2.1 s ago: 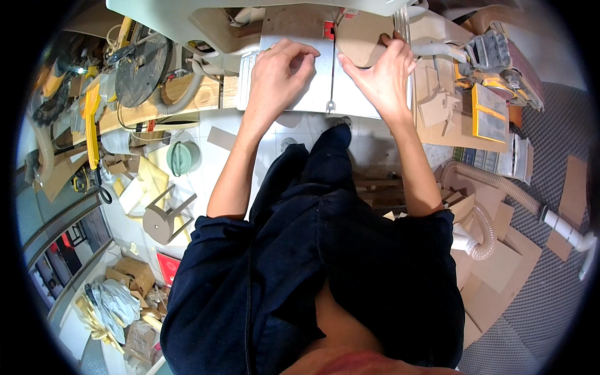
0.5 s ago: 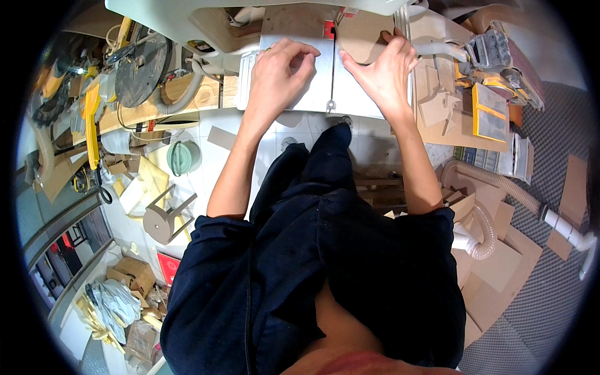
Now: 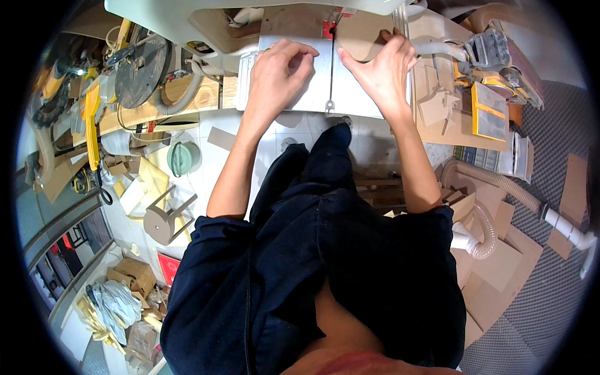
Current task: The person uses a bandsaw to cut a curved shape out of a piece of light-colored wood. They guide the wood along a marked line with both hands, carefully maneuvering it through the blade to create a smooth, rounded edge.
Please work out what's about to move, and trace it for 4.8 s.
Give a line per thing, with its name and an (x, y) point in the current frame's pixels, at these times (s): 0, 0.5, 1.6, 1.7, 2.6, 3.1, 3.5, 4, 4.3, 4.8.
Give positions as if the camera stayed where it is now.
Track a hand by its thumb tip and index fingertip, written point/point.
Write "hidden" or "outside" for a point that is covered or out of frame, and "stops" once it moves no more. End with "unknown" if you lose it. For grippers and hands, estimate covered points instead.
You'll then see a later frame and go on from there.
rounded light-brown wood board: (363, 35) (366, 47) (363, 46) (363, 46) (360, 43) stops
left hand: (310, 60)/(313, 57) (313, 18)/(307, 0) (284, 57)/(288, 40) (284, 62)/(286, 46) stops
right hand: (340, 56)/(385, 33) (340, 71)/(389, 44) (346, 80)/(383, 24) (347, 80)/(384, 24) (345, 71)/(382, 21) (346, 70)/(382, 19) stops

